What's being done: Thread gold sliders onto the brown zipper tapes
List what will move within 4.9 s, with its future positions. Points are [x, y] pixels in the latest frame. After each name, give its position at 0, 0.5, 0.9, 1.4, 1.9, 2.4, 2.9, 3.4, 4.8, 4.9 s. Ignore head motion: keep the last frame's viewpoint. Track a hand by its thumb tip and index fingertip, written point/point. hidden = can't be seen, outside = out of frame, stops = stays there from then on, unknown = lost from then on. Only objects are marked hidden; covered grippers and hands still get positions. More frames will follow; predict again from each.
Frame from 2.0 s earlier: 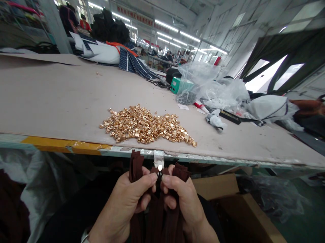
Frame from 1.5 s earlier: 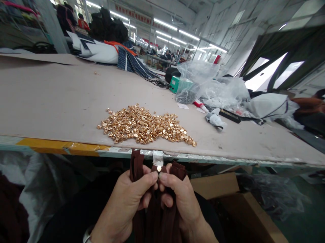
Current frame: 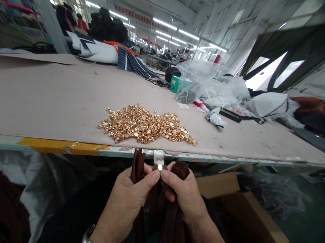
bundle of brown zipper tapes: [138, 170] [138, 171] [135, 171] [137, 171] [138, 171] [139, 169] [136, 175] [128, 168] [131, 188] [131, 189]
bundle of brown zippers with sliders: [180, 172] [180, 171] [181, 173] [180, 171] [179, 164] [172, 147] [187, 148] [156, 143] [174, 185] [172, 184]
brown zipper tape: [157, 197] [155, 199] [155, 200] [156, 198] [157, 197] [158, 188] hidden hidden hidden hidden
left hand: [161, 171]/[153, 181] [159, 169]/[152, 181] [156, 171]/[149, 181] [159, 171]/[152, 182] [159, 167]/[155, 182] [161, 166]/[159, 169] [159, 172]/[155, 181] [146, 162]/[148, 160] [137, 169]/[152, 184] [137, 169]/[152, 183]
right hand: [162, 170]/[167, 181] [161, 171]/[166, 179] [162, 174]/[167, 184] [161, 171]/[167, 182] [161, 162]/[166, 175] [158, 142]/[160, 148] [167, 147]/[170, 153] [152, 143]/[154, 143] [164, 180]/[156, 184] [163, 177]/[156, 179]

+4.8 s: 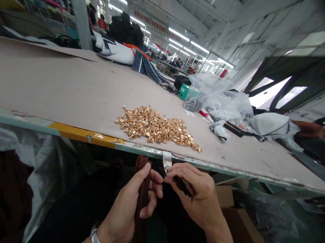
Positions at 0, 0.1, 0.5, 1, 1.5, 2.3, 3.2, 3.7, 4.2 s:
bundle of brown zipper tapes: [143, 182] [143, 183] [139, 174] [139, 175] [132, 173] [149, 176] [147, 168] [150, 164] [150, 162]
bundle of brown zippers with sliders: [183, 185] [181, 183] [188, 186] [171, 205] [187, 193] [193, 206] [189, 180] [187, 175] [185, 173]
brown zipper tape: hidden hidden hidden [160, 176] [159, 194] [166, 202] [166, 201] [166, 197] [166, 195]
left hand: [150, 165]/[161, 182] [149, 165]/[161, 181] [149, 170]/[161, 178] [152, 179]/[156, 172] [150, 171]/[154, 175] [169, 178]/[164, 189] [168, 176]/[159, 185] [170, 173]/[161, 182] [171, 170]/[163, 179]
right hand: [173, 180]/[167, 181] [172, 177]/[167, 177] [162, 186]/[165, 181] [153, 201]/[152, 188] [168, 186]/[167, 195] [174, 196]/[172, 193] [175, 177]/[177, 188] [174, 174]/[174, 187] [172, 170]/[171, 184]

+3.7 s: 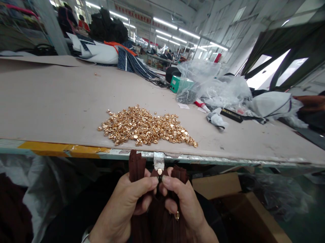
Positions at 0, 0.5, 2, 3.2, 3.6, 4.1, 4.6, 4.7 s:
bundle of brown zipper tapes: [137, 171] [138, 169] [137, 177] [131, 181] [133, 182] [142, 200] [142, 188] [135, 185]
bundle of brown zippers with sliders: [179, 176] [178, 175] [169, 146] [178, 174] [178, 172] [194, 190] [184, 199] [185, 196]
left hand: [160, 178]/[151, 189] [161, 174]/[154, 184] [158, 177]/[155, 185] [151, 180]/[150, 187] [152, 183]/[150, 189] [166, 217]/[163, 208] [155, 193]/[162, 209] [149, 183]/[155, 203]
right hand: [165, 178]/[167, 192] [162, 174]/[164, 188] [157, 144]/[162, 151] [159, 174]/[164, 177] [159, 171]/[165, 173] [169, 196]/[180, 193] [157, 208]/[166, 207] [159, 202]/[164, 203]

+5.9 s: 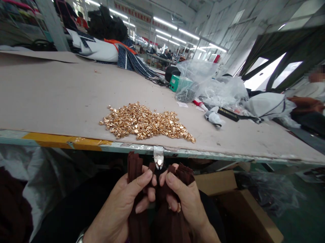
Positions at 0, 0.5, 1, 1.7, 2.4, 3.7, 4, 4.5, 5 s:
bundle of brown zipper tapes: [135, 171] [133, 165] [136, 163] [137, 165] [135, 165] [142, 163] [146, 174] [135, 170] [133, 168]
bundle of brown zippers with sliders: [184, 175] [177, 167] [176, 164] [176, 163] [176, 165] [175, 142] [182, 160] [155, 138] [158, 138]
brown zipper tape: [159, 199] [157, 191] [158, 190] [160, 192] [156, 192] [158, 184] hidden hidden hidden
gold zipper slider: [159, 162] [159, 162] [159, 162] [160, 162] [159, 162] hidden [177, 185] hidden hidden
left hand: [153, 170]/[154, 180] [155, 166]/[151, 179] [160, 164]/[153, 175] [159, 164]/[154, 173] [157, 163]/[153, 175] [162, 160]/[158, 164] [167, 174]/[162, 186] [154, 166]/[152, 174] [153, 165]/[151, 171]
right hand: [168, 173]/[165, 184] [164, 169]/[165, 182] [163, 167]/[162, 179] [163, 164]/[163, 175] [164, 168]/[164, 178] [160, 138]/[161, 142] [160, 166]/[171, 169] [149, 138]/[151, 141] [153, 136]/[152, 135]

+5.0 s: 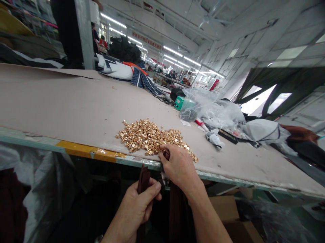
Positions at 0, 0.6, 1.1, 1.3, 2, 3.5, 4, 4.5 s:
bundle of brown zipper tapes: [144, 182] [142, 182] [142, 180] [140, 179] [149, 185] hidden hidden [149, 188]
bundle of brown zippers with sliders: [166, 155] [170, 153] [161, 156] [162, 157] [187, 201] [186, 195] hidden hidden
brown zipper tape: hidden hidden hidden hidden hidden [165, 193] [165, 201] [166, 210]
gold zipper slider: hidden hidden [154, 155] [155, 157] [167, 187] [167, 179] stops
left hand: [162, 181]/[159, 187] [161, 181]/[157, 189] [160, 180]/[157, 186] [157, 178]/[155, 185] [163, 190]/[164, 201] unknown
right hand: [162, 153]/[160, 151] [167, 153]/[166, 155] [156, 156]/[158, 157] [159, 157]/[160, 158] [171, 195]/[171, 192] [167, 196]/[169, 200] unknown

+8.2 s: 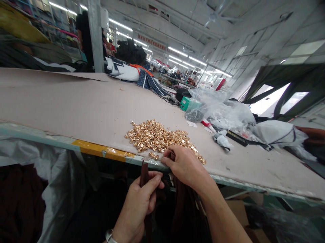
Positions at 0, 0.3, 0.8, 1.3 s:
bundle of brown zipper tapes: [144, 176] [145, 177] [155, 186] [155, 186]
bundle of brown zippers with sliders: [171, 156] [173, 154] [192, 206] [196, 203]
left hand: [161, 174]/[160, 176] [163, 175]/[162, 179] [171, 186]/[170, 195] [176, 191]/[169, 193]
right hand: [165, 159]/[166, 160] [169, 155]/[170, 158] [179, 202]/[173, 199] [179, 194]/[176, 192]

